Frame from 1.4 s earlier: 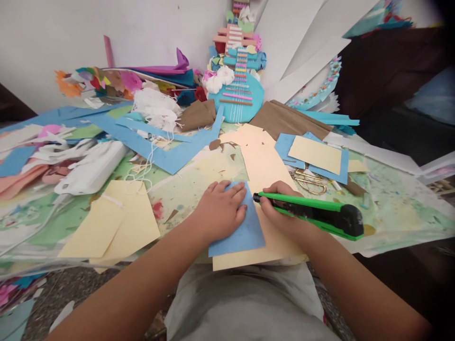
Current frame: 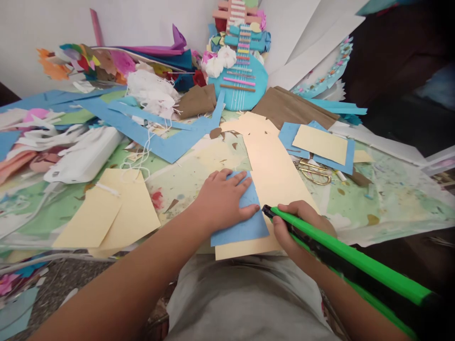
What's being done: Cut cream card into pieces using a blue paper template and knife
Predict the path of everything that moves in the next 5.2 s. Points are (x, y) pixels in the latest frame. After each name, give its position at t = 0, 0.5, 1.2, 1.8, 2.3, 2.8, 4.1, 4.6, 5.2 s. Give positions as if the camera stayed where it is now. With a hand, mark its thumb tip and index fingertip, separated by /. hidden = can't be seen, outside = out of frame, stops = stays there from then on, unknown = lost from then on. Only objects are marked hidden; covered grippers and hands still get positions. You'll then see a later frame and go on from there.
green utility knife: (338, 260) (342, 283) (343, 307) (349, 311) (345, 217) (320, 270) hidden (262, 178) (369, 124)
blue paper template: (239, 210) (239, 210) (239, 210) (239, 210) (232, 208) (199, 209) (162, 173) (159, 175) (171, 186)
large cream card: (274, 191) (274, 191) (274, 191) (274, 191) (274, 191) (268, 194) hidden (237, 198) (254, 218)
left hand: (258, 207)/(251, 179) (258, 208)/(251, 179) (258, 207)/(250, 179) (258, 207)/(250, 179) (245, 214)/(241, 200) (190, 249)/(210, 234) (173, 198)/(181, 184) (170, 201)/(179, 186) (185, 212)/(190, 195)
right hand: (277, 218)/(281, 215) (282, 234)/(284, 228) (284, 247)/(284, 243) (292, 253)/(294, 244) (306, 201)/(301, 183) (316, 242)/(297, 245) unknown

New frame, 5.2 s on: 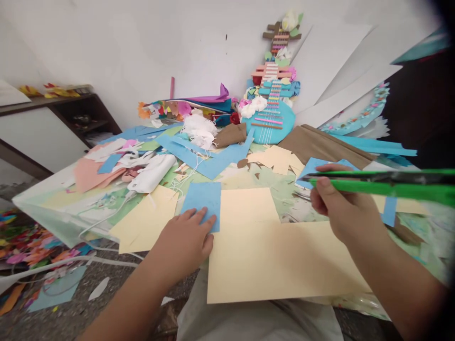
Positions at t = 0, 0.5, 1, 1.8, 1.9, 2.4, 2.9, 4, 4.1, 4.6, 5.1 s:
green utility knife: (380, 184) (264, 172) (267, 179) (254, 178) (253, 179) (249, 176) (248, 179) (249, 178) (247, 178) (248, 178) (247, 182)
left hand: (209, 230)/(215, 216) (212, 220)/(217, 202) (212, 218)/(217, 201) (212, 218)/(217, 199) stops
right hand: (314, 181)/(316, 173) (229, 179)/(231, 182) (233, 180)/(236, 181) (226, 183)/(229, 185) (225, 182)/(228, 184) (224, 180)/(226, 187) (223, 183)/(227, 186) (224, 183)/(228, 185) (223, 183)/(229, 185) (223, 183)/(229, 185) (222, 187)/(228, 189)

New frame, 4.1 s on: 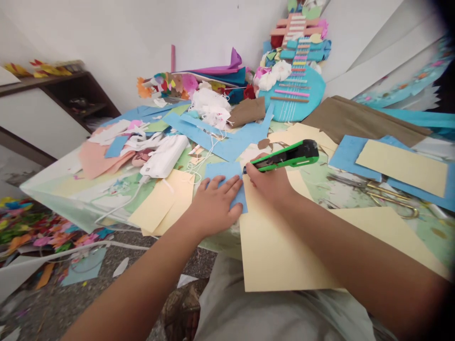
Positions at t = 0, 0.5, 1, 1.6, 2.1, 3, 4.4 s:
green utility knife: (282, 158) (283, 158) (282, 163) (278, 165) (285, 176) (306, 206) (322, 234)
right hand: (251, 165)/(257, 167) (251, 166)/(258, 168) (250, 170)/(257, 172) (248, 173)/(256, 175) (248, 180)/(257, 183) (254, 202)/(263, 208) (258, 215)/(273, 223)

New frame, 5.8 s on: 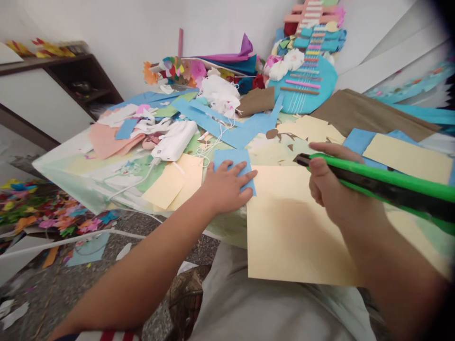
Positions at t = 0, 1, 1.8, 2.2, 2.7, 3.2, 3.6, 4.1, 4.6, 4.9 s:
green utility knife: (377, 183) (272, 184) (283, 186) (283, 188) (287, 189) (365, 137) (338, 143) (332, 136) (319, 143) (320, 145)
blue paper template: (233, 171) (214, 167) (222, 171) stops
large cream card: (309, 227) (305, 222) (304, 222) (305, 221) (306, 222) (306, 221) (304, 218) stops
left hand: (249, 187)/(253, 171) (250, 181)/(249, 164) (253, 162)/(250, 169) (256, 162)/(252, 172) (257, 161)/(254, 168) (255, 164)/(251, 163) (255, 163)/(251, 159) (253, 163)/(249, 158) (254, 163)/(248, 156) (253, 164)/(245, 158)
right hand: (307, 159)/(300, 151) (263, 167)/(261, 152) (262, 164)/(264, 151) (261, 164)/(265, 151) (263, 163)/(269, 149) (290, 138)/(290, 136) (283, 154)/(285, 148) (296, 136)/(286, 135) (281, 155)/(282, 146) (278, 158)/(282, 152)

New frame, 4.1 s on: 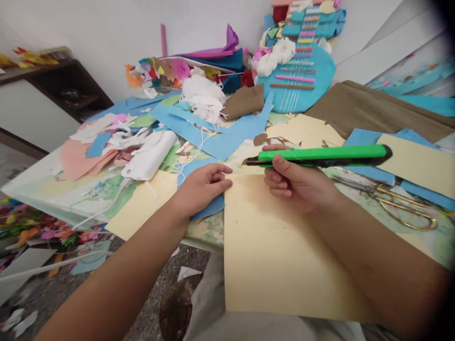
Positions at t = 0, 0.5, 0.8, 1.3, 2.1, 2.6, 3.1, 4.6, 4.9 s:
green utility knife: (318, 156) (304, 161) (306, 163) (305, 164) (309, 170) (288, 196) (265, 202) (259, 192) (257, 191)
left hand: (232, 181)/(230, 173) (233, 182)/(228, 172) (232, 183)/(224, 174) (232, 184)/(223, 176) (232, 183)/(221, 176) (232, 184)/(221, 174) (232, 185)/(220, 176) (234, 183)/(217, 172) (234, 183)/(216, 173)
right hand: (273, 157)/(265, 151) (260, 175)/(263, 163) (259, 178)/(263, 170) (257, 181)/(261, 172) (260, 172)/(261, 160) (254, 178)/(256, 163) (249, 187)/(252, 171) (246, 181)/(254, 170) (248, 181)/(255, 170)

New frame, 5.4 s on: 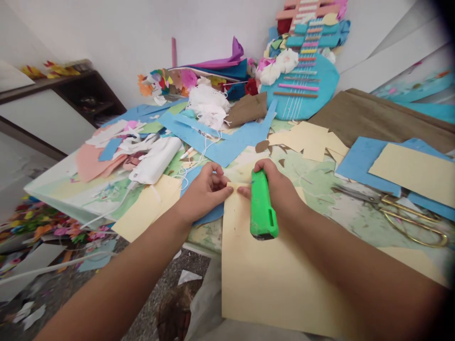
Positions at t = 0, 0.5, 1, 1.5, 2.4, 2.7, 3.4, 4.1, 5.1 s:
green utility knife: (262, 203) (321, 176) (302, 176) (300, 176) (310, 173) (294, 182) (263, 201) (261, 201) (262, 196)
left hand: (234, 190)/(221, 177) (233, 186)/(221, 175) (233, 187)/(223, 175) (233, 188)/(222, 175) (233, 188)/(223, 175) (234, 188)/(222, 174) (235, 192)/(224, 175) (232, 208)/(225, 190) (231, 230)/(229, 209)
right hand: (247, 190)/(255, 176) (264, 177)/(260, 173) (255, 189)/(254, 184) (254, 190)/(253, 185) (262, 175)/(259, 164) unknown

